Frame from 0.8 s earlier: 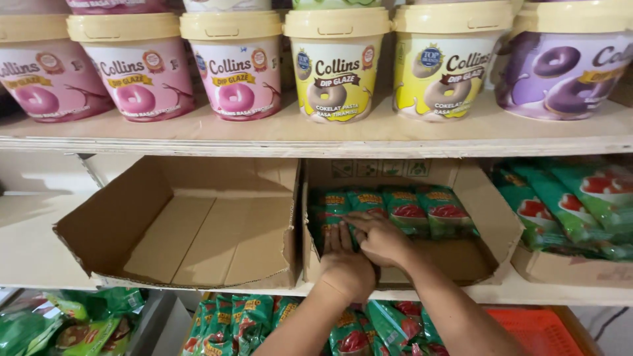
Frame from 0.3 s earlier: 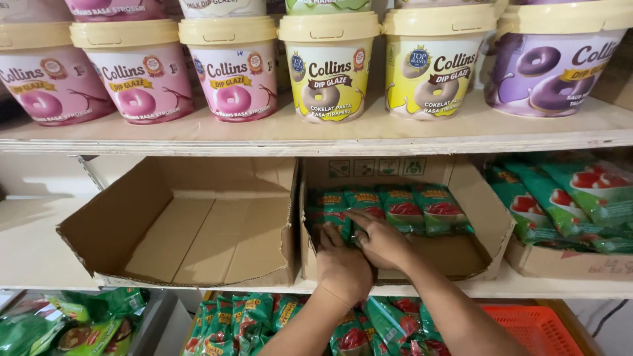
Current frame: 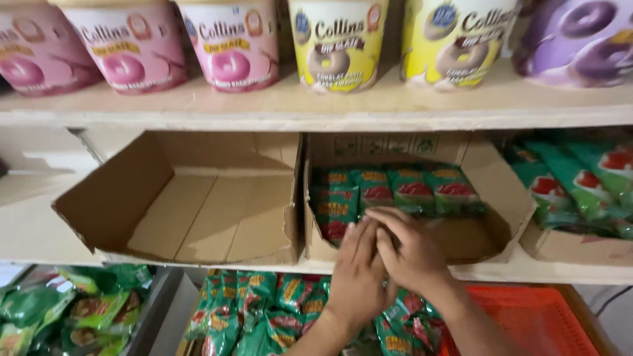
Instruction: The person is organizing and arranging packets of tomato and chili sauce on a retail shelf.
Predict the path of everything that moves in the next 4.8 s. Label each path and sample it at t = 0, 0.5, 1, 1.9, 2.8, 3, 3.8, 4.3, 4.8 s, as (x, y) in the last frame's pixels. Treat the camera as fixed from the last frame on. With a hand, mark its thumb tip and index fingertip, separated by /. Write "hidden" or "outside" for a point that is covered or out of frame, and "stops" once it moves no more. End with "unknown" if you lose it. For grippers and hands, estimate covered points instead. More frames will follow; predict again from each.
green chili sauce packet: hidden (349, 307) (357, 303) (379, 340) (383, 339) (391, 335) (373, 330) (374, 331) (383, 327)
left hand: (390, 265)/(378, 230) (390, 342)/(391, 316) (361, 311)/(333, 301) (394, 319)/(389, 298) (374, 305)/(371, 298) (381, 299)/(354, 294) (357, 307)/(371, 311) (358, 308)/(375, 309) (355, 308)/(377, 307)
right hand: (379, 232)/(371, 210) (385, 319)/(382, 305) (378, 327)/(380, 315) outside/(373, 355) (387, 313)/(387, 321) (388, 297)/(378, 305) outside (367, 337)/(374, 302) (382, 332)/(387, 302)

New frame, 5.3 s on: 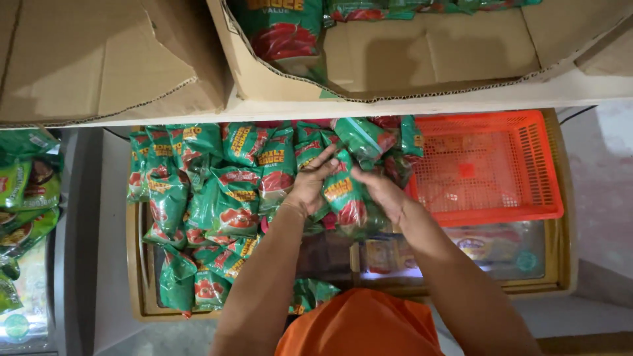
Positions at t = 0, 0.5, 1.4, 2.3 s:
green chili sauce packet: (343, 193) (347, 202) (406, 133) (344, 56)
left hand: (333, 159)/(337, 144) (334, 156)/(342, 146) (416, 52)/(424, 28) outside
right hand: (353, 169)/(342, 169) (357, 174)/(348, 171) (427, 93)/(398, 84) (349, 44)/(373, 55)

